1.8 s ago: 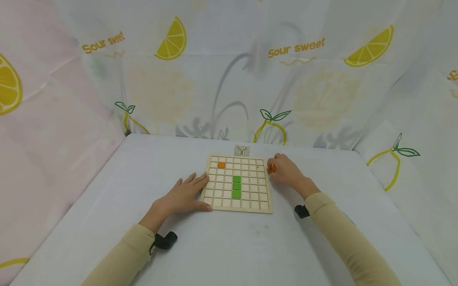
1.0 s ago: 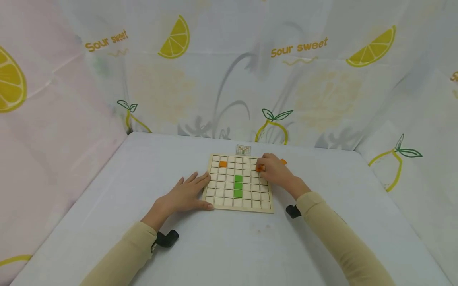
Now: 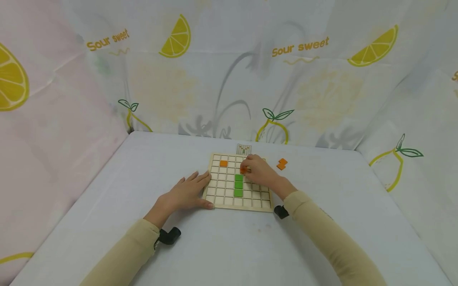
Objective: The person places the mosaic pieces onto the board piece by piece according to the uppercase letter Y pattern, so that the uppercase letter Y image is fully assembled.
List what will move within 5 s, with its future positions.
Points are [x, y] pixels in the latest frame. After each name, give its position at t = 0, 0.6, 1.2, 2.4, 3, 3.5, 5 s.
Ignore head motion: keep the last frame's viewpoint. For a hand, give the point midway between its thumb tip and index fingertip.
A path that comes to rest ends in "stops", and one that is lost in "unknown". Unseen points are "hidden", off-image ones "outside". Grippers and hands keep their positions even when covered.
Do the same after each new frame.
orange square mosaic tile: [244, 170] [237, 172] [234, 171] stops
right hand: [240, 173] [233, 174] [230, 172] [229, 171] [238, 171] [247, 171] [272, 165]

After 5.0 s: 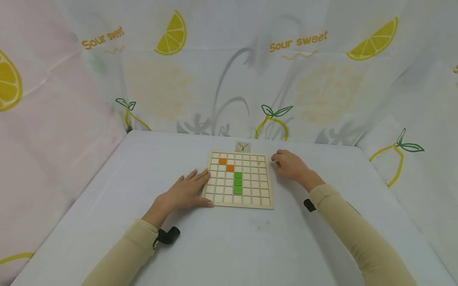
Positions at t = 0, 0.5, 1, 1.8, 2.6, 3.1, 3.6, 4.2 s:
orange square mosaic tile: hidden [278, 163] [280, 165] [279, 166] [270, 166] [266, 167] [260, 167] [253, 169]
right hand: [272, 163] [276, 166] [277, 168] [275, 168] [266, 168] [261, 169] [256, 170] [249, 172]

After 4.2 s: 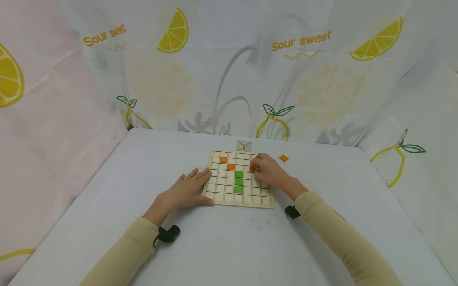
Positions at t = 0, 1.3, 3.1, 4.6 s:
right hand: [250, 171] [244, 169] [260, 166] [279, 159]

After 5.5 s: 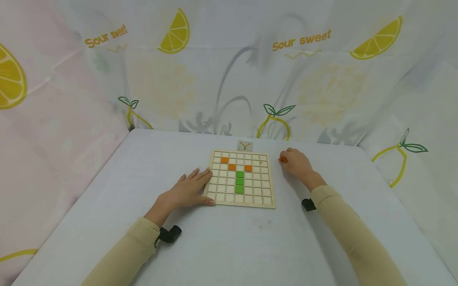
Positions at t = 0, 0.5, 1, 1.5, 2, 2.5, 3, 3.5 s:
orange square mosaic tile: [283, 160] [282, 160] [281, 160] [279, 160] [273, 160] [266, 161] [260, 163] hidden
right hand: [278, 162] [277, 162] [277, 163] [275, 163] [269, 163] [262, 163] [257, 165] unknown

